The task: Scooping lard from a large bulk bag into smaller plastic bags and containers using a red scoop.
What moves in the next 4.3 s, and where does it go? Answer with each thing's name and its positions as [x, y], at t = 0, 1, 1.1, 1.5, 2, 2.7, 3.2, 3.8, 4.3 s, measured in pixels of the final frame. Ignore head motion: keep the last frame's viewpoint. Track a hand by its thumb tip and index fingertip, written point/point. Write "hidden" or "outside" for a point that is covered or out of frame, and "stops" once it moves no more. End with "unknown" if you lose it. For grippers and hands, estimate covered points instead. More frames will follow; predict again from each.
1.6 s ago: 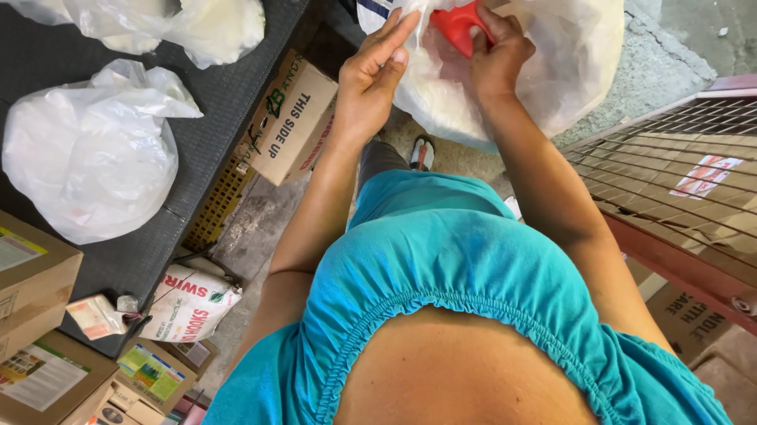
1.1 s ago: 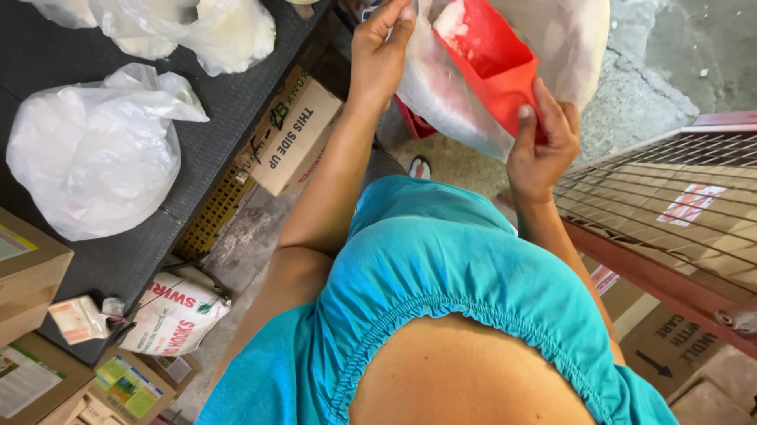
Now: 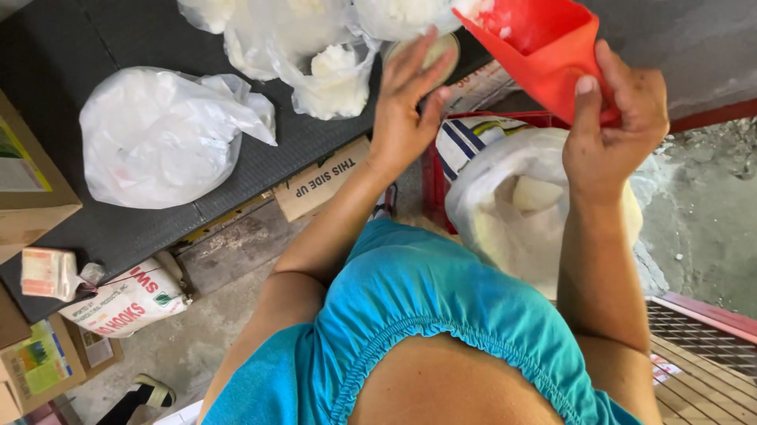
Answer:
red plastic scoop: [548, 50] outside outside outside outside outside outside [635, 174] [607, 203]
left hand: [446, 97]/[457, 57] [398, 45]/outside [399, 46]/outside [399, 45]/outside [399, 46]/outside [403, 46]/outside [404, 52]/outside [506, 117]/[482, 54] [522, 141]/[532, 102]
right hand: [588, 78]/[603, 49] outside outside outside outside outside [541, 21]/outside [665, 199]/[682, 180] [631, 241]/[648, 231]

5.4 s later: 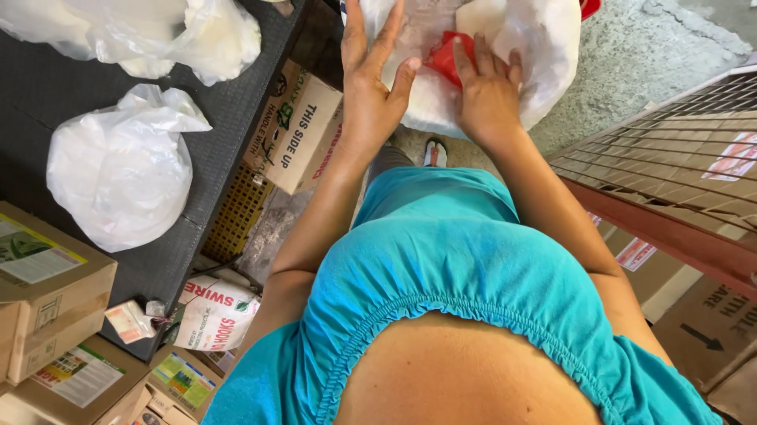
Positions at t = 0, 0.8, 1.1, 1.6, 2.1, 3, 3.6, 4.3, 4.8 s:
red plastic scoop: [451, 57] [443, 40] [458, 30] [451, 31] [444, 34] [443, 28] [464, 35] [454, 52] [457, 48]
left hand: [416, 60]/[400, 9] [383, 58]/outside [384, 57]/outside [387, 49]/outside [388, 52]/outside [394, 48]/outside [389, 54]/outside stops
right hand: [455, 93]/[460, 40] [459, 52]/[465, 38] [475, 38]/[479, 21] [465, 41]/[468, 30] [461, 47]/[459, 34] [455, 26]/[455, 12] [483, 39]/[484, 15] [472, 68]/[467, 41] [480, 65]/[478, 37]

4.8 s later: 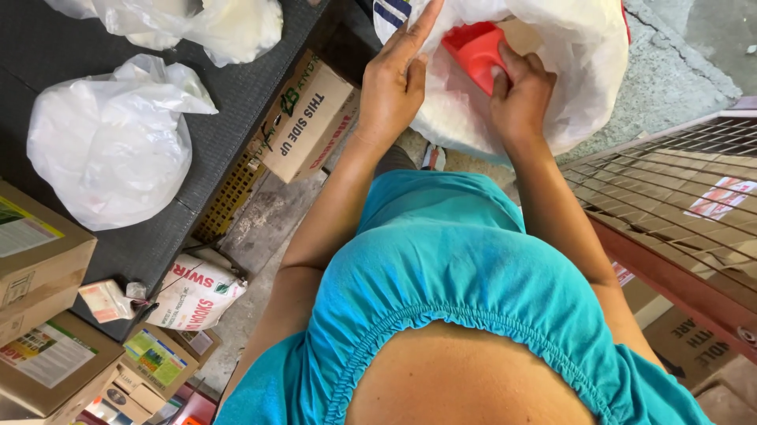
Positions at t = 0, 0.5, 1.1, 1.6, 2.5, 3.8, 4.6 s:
red plastic scoop: [478, 52] [504, 95] [448, 18] outside outside outside outside
left hand: [420, 55]/[431, 1] [427, 51]/[420, 4] [377, 39]/outside [228, 62]/[156, 27] [234, 25]/outside [245, 28]/outside [248, 23]/outside
right hand: [499, 72]/[501, 43] [541, 134]/[554, 112] [511, 93]/[534, 53] outside outside outside outside

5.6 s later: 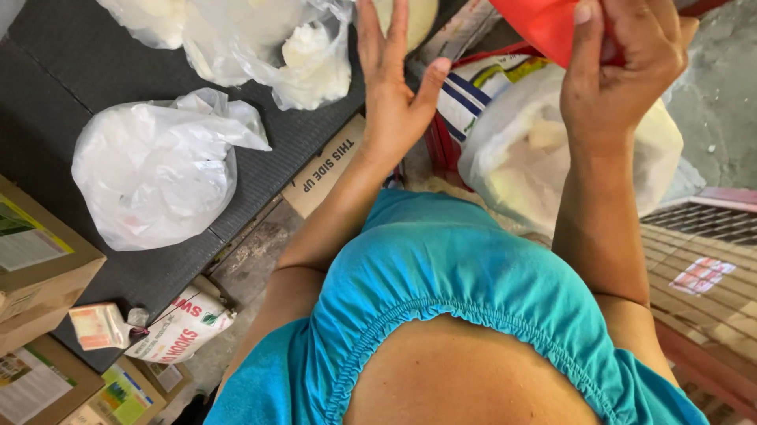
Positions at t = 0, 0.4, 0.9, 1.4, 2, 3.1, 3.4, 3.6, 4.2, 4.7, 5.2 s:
red plastic scoop: [550, 21] [624, 96] [586, 142] [528, 89] [515, 89] [508, 90] [505, 89] [499, 90] [544, 96] [537, 93] [524, 97]
left hand: [441, 57]/[395, 5] [500, 97]/[481, 40] [495, 91]/[481, 38] [481, 88]/[473, 47] [486, 92]/[480, 53] [494, 85]/[491, 51] [490, 87]/[488, 55] [491, 87]/[488, 57] [489, 91]/[483, 60] [495, 89]/[494, 56] [497, 93]/[494, 61]
right hand: [590, 14]/outside [657, 96]/[678, 71] [627, 171]/[636, 161] [542, 106]/[541, 91] [531, 104]/[531, 88] [527, 95]/[524, 87] [520, 97]/[519, 80] [512, 92]/[515, 78] [560, 109]/[556, 90] [546, 109]/[548, 85] [536, 107]/[540, 84]

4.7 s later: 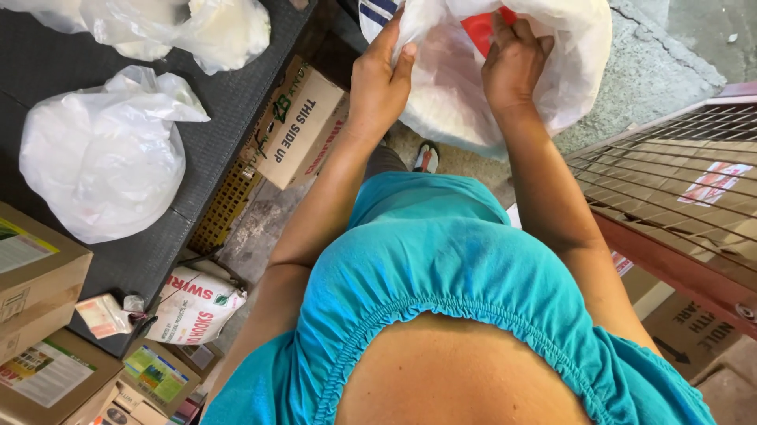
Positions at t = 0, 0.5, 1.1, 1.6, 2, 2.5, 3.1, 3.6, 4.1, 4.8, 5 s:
red plastic scoop: [484, 29] [470, 38] [490, 95] [514, 86] [384, 33] outside outside outside outside outside outside
left hand: [414, 46]/[403, 7] [418, 49]/[406, 11] [417, 35]/outside [398, 44]/outside [282, 69]/[248, 26] [148, 89]/[79, 55] [148, 83]/[77, 46] [156, 87]/[89, 50] [150, 87]/[85, 50] [152, 85]/[92, 50] [151, 86]/[92, 51]
right hand: [498, 46]/[494, 17] [486, 45]/[485, 18] [514, 146]/[529, 122] [545, 167]/[580, 131] [435, 112]/[462, 57] [282, 28]/outside [227, 18]/outside outside outside outside [170, 1]/outside

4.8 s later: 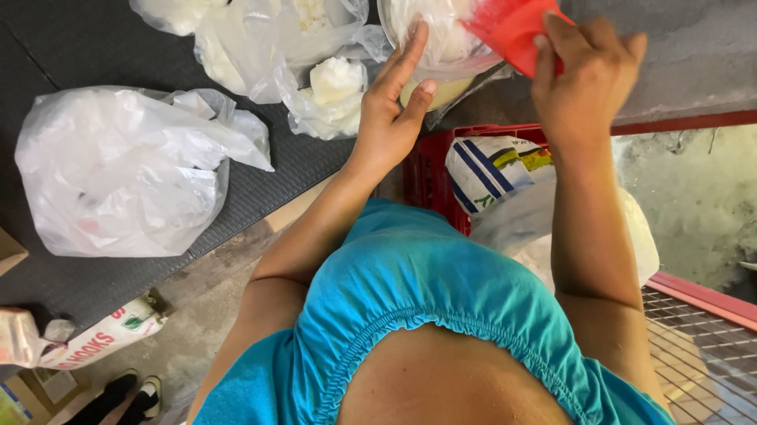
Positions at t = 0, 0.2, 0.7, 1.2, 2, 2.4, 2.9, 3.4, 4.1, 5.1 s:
red plastic scoop: [516, 28] [501, 27] [528, 35] [530, 54] [585, 250] [529, 204] [494, 175] [493, 183] [484, 175] [497, 177]
left hand: [435, 83]/[423, 34] [436, 84]/[424, 35] [441, 82]/[427, 33] [453, 94]/[422, 34] [500, 189]/[496, 126] [486, 156]/[487, 132] [480, 160]/[481, 133] [482, 164]/[488, 144] stops
right hand: [551, 48]/[549, 25] [527, 50]/[524, 26] [570, 69]/[557, 52] [567, 93]/[567, 65] [609, 297]/[632, 288] [533, 232]/[540, 214] [499, 196]/[502, 178] [500, 204]/[506, 186] [494, 192]/[502, 175] [505, 194]/[511, 181]

